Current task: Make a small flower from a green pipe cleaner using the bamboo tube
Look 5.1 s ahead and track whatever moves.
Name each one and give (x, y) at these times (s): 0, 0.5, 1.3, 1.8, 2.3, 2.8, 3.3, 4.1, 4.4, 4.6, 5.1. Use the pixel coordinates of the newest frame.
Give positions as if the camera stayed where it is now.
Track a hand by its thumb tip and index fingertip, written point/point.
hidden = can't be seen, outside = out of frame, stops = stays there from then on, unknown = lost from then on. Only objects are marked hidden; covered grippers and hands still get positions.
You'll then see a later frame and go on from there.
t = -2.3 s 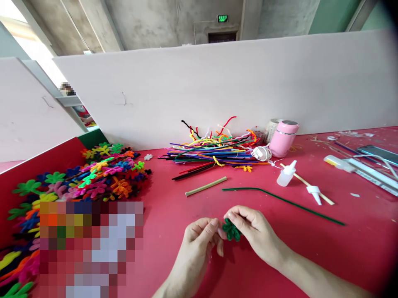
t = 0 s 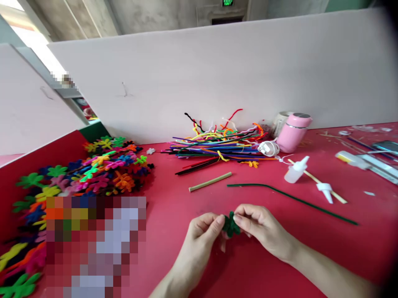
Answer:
dark green pipe cleaner flower: (231, 224) (231, 231) (229, 219) (231, 229) (238, 236) (229, 221) (232, 238) (242, 221) (234, 212) (229, 207) (231, 208)
left hand: (224, 218)/(229, 234) (239, 235)/(238, 247) (227, 221)/(238, 234) (231, 227)/(233, 238) (236, 233)/(237, 244) (228, 220)/(233, 235) (232, 224)/(232, 240) (237, 209)/(241, 225) (231, 203)/(232, 215) (224, 203)/(227, 214) (232, 209)/(230, 218)
right hand: (234, 216)/(241, 230) (236, 222)/(245, 235) (237, 216)/(238, 226) (237, 222)/(241, 233) (238, 223)/(242, 236) (237, 217)/(239, 228) (234, 225)/(240, 239) (243, 207)/(243, 224) (236, 201)/(242, 214) (235, 205)/(236, 216) (238, 205)/(241, 218)

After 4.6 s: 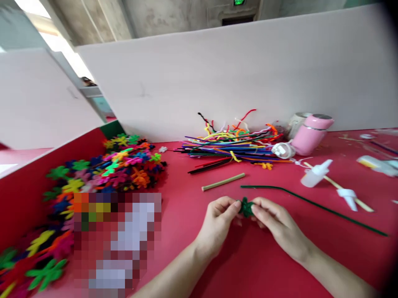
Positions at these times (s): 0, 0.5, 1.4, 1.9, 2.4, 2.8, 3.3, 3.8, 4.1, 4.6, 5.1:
dark green pipe cleaner flower: (246, 208) (248, 208) (253, 221) (249, 205) (250, 208) (251, 206) (247, 205) (246, 204) (246, 204) (248, 209) (248, 213)
left hand: (241, 203)/(244, 215) (250, 209)/(248, 218) (259, 222)/(255, 232) (249, 208)/(251, 217) (248, 209)/(251, 222) (249, 208)/(255, 221) (248, 209)/(250, 215) (249, 210)/(252, 210) (248, 208)/(250, 213) (258, 218)/(257, 228) (260, 221)/(257, 229)
right hand: (252, 206)/(253, 217) (256, 205)/(259, 220) (253, 210)/(259, 220) (256, 198)/(255, 209) (255, 204)/(261, 214) (255, 202)/(258, 214) (257, 203)/(260, 218) (253, 203)/(257, 219) (254, 202)/(259, 215) (256, 205)/(262, 218) (254, 206)/(265, 220)

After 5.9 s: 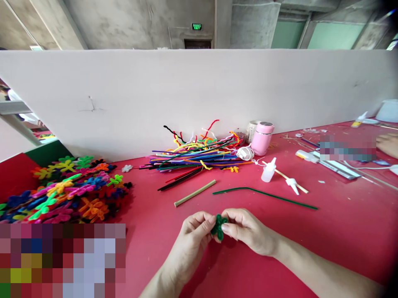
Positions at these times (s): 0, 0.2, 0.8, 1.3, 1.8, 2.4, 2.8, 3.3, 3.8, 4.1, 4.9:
dark green pipe cleaner flower: (219, 227) (221, 229) (224, 224) (225, 227) (220, 221) (224, 228) (215, 215) (217, 224) (212, 217) (214, 218) (210, 219)
left hand: (216, 218)/(217, 228) (218, 220)/(220, 233) (221, 220)/(220, 229) (223, 221)/(224, 232) (216, 216)/(219, 226) (227, 225)/(225, 234) (214, 217)/(217, 225) (219, 221)/(219, 229) (213, 215)/(215, 221) (216, 219)/(217, 222) (211, 211)/(214, 224)
right hand: (223, 226)/(219, 236) (224, 228)/(220, 237) (224, 226)/(227, 231) (225, 227)/(228, 235) (223, 213)/(229, 226) (221, 215)/(232, 227) (221, 215)/(227, 226) (222, 224)/(230, 232) (221, 219)/(227, 229) (219, 224)/(226, 231) (225, 207)/(224, 211)

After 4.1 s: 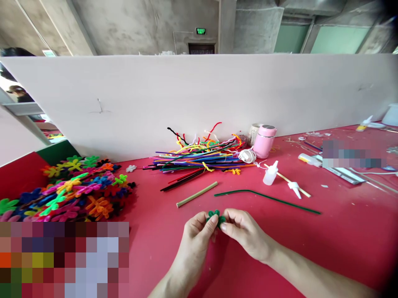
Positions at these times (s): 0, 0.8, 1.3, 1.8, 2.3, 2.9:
dark green pipe cleaner flower: (216, 219) (211, 219) (186, 223) stops
short bamboo tube: (197, 195) (197, 195) (197, 195) (216, 187) (230, 182) (230, 182)
left hand: (217, 219)/(219, 223) (213, 212)/(215, 225) (180, 205)/(180, 206) unknown
right hand: (221, 225)/(227, 233) (227, 208)/(226, 212) (227, 209)/(227, 213) (226, 215)/(226, 222) (225, 219)/(224, 224) (263, 191)/(262, 189)

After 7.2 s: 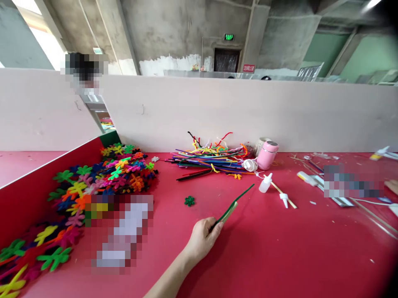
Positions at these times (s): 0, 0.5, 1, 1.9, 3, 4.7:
short bamboo tube: (225, 218) (222, 219) (219, 220) (226, 207) (213, 202) hidden
long green pipe cleaner: (231, 204) (228, 211) (225, 212) (238, 188) (222, 192) (220, 192)
left hand: (222, 222)/(214, 235) (222, 222)/(213, 232) (221, 227)/(208, 233) (223, 214)/(220, 223) (213, 199)/(216, 213) unknown

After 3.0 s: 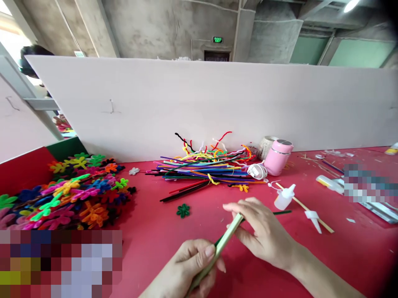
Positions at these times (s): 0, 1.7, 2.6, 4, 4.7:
short bamboo tube: (218, 249) hidden (210, 227) (215, 232) (213, 239)
long green pipe cleaner: (231, 228) (226, 224) (223, 256) (240, 247) (239, 244)
right hand: (231, 224)/(222, 212) (232, 226)/(224, 227) (224, 254)/(218, 254) (219, 247)/(217, 240) (219, 244)/(218, 246)

